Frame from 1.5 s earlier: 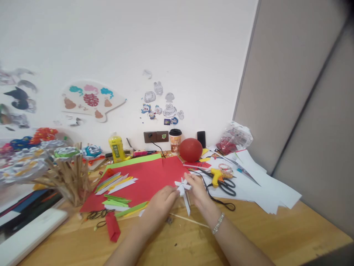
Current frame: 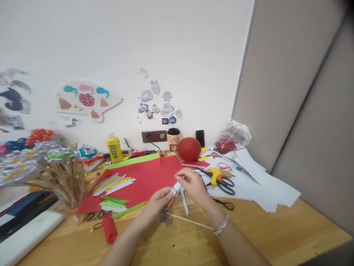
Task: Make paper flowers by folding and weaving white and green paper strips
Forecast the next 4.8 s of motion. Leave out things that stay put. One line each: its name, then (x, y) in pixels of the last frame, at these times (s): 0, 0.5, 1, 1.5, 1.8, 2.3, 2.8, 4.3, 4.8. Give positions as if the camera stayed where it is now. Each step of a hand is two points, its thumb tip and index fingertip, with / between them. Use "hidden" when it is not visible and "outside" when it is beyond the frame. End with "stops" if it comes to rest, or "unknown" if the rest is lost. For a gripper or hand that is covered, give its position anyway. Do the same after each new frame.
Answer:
bundle of folded white and green paper strips: (175, 190) (170, 197) (179, 204) (166, 183) (165, 181) (165, 182) (166, 185) (175, 200) (165, 180)
left hand: (175, 191)/(175, 200) (174, 194)/(168, 206) (177, 207)/(175, 218) (163, 186)/(165, 196) (166, 182)/(163, 192) (164, 184)/(164, 195) (165, 189)/(167, 197) (177, 200)/(179, 209) (164, 183)/(160, 194)
right hand: (177, 178)/(175, 179) (174, 192)/(169, 195) (181, 199)/(180, 202) (172, 189)/(171, 193) (167, 191)/(171, 199) (174, 186)/(177, 194) (168, 191)/(171, 188) (179, 195)/(180, 202) (176, 182)/(179, 188)

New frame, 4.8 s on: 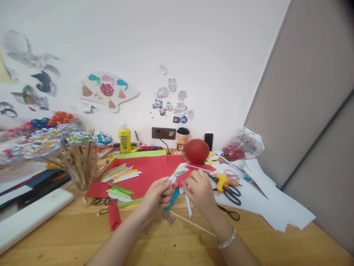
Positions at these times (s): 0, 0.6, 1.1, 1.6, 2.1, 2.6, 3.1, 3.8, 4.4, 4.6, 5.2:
bundle of folded white and green paper strips: (174, 177) (176, 186) (183, 189) (171, 179) (180, 184) (171, 178) (173, 177) (172, 172) (171, 176) (177, 181) (182, 189)
thin gold wire: hidden hidden hidden hidden hidden hidden hidden hidden (172, 163) (170, 166) (190, 169)
left hand: (173, 180)/(168, 191) (177, 189)/(175, 196) (180, 191)/(176, 200) (175, 182)/(172, 189) (175, 188)/(173, 197) (171, 182)/(165, 190) (171, 181)/(166, 189) (167, 178)/(168, 185) (169, 181)/(165, 189) (173, 185)/(172, 192) (177, 193)/(176, 199)
right hand: (184, 181)/(185, 188) (180, 196)/(178, 204) (185, 182)/(179, 177) (183, 198)/(175, 189) (197, 170)/(197, 175) (192, 216)/(193, 220) (188, 185)/(187, 190) (183, 187)/(183, 193) (187, 187)/(182, 184) (185, 181)/(184, 175) (187, 182)/(184, 181)

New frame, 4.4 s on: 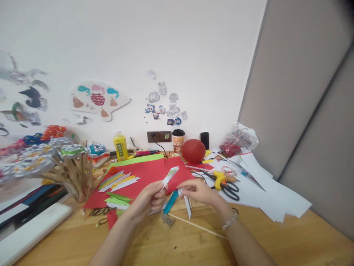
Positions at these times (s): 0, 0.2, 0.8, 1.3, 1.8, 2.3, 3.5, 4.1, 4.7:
bundle of folded white and green paper strips: (167, 180) (173, 184) (178, 191) (178, 191) (180, 196) (177, 195) hidden (179, 191) (176, 188)
thin gold wire: (168, 166) (166, 169) (185, 170) (188, 165) (182, 168) (171, 183) (184, 173) (180, 170) (179, 170)
left hand: (165, 184)/(162, 193) (169, 188)/(169, 195) (174, 195)/(173, 201) (173, 194)/(172, 201) (174, 199)/(175, 206) (172, 197)/(171, 204) unknown
right hand: (184, 188)/(179, 185) (181, 183)/(180, 177) (183, 183)/(180, 182) (186, 177)/(183, 180) (183, 183)/(183, 192) (186, 179)/(178, 181) (191, 174)/(194, 175) (174, 189)/(178, 191) (176, 184)/(178, 186)

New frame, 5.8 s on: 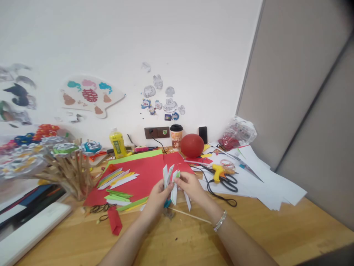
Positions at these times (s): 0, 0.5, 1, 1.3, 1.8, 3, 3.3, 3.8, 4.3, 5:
left hand: (176, 183)/(175, 184) (176, 183)/(176, 181) (174, 187)/(172, 191) (172, 184)/(171, 189) (173, 185)/(171, 189) (174, 183)/(172, 188) (175, 182)/(171, 187) (173, 184)/(172, 191) (177, 186)/(174, 190) (176, 187)/(179, 191)
right hand: (174, 178)/(175, 183) (175, 178)/(177, 185) (177, 182)/(174, 183) (179, 181)/(178, 186) (177, 180)/(177, 188) (172, 179)/(170, 180) (175, 177)/(171, 184) (172, 180)/(166, 177) (177, 177)/(173, 177) (180, 174)/(179, 184)

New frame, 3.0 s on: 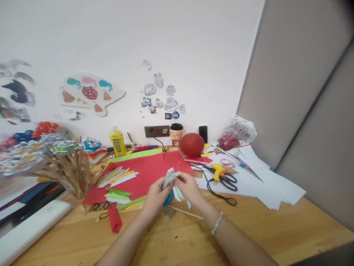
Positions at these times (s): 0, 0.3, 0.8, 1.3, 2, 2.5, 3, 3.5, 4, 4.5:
left hand: (174, 182)/(172, 186) (175, 181)/(171, 186) (173, 183)/(172, 190) (177, 185)/(175, 188) (177, 186)/(180, 190) (175, 181)/(174, 194) (175, 181)/(174, 192) stops
right hand: (173, 178)/(170, 179) (175, 175)/(172, 183) (172, 179)/(167, 176) (177, 176)/(174, 176) (181, 173)/(180, 182) (177, 176)/(178, 174) (178, 178)/(177, 180) (178, 179)/(177, 184) (178, 176)/(178, 182) (178, 174)/(177, 173)

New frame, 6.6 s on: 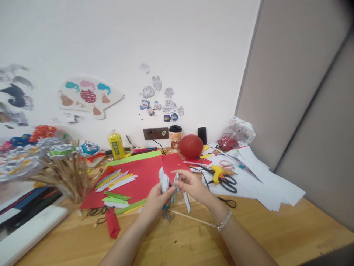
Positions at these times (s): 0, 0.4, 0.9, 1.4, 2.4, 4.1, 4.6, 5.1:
bundle of folded white and green paper strips: (168, 183) (170, 183) (169, 183) (169, 187) (177, 188) (164, 182) (169, 182) (170, 184)
left hand: (177, 186)/(175, 188) (174, 188)/(174, 189) (177, 187)/(176, 189) (166, 178)/(171, 186) unknown
right hand: (175, 182)/(171, 173) (169, 186)/(171, 180) (174, 180)/(173, 179) (178, 176)/(173, 173) (176, 177)/(175, 177) (167, 192)/(168, 193) (173, 180)/(167, 171) (173, 181)/(169, 172)

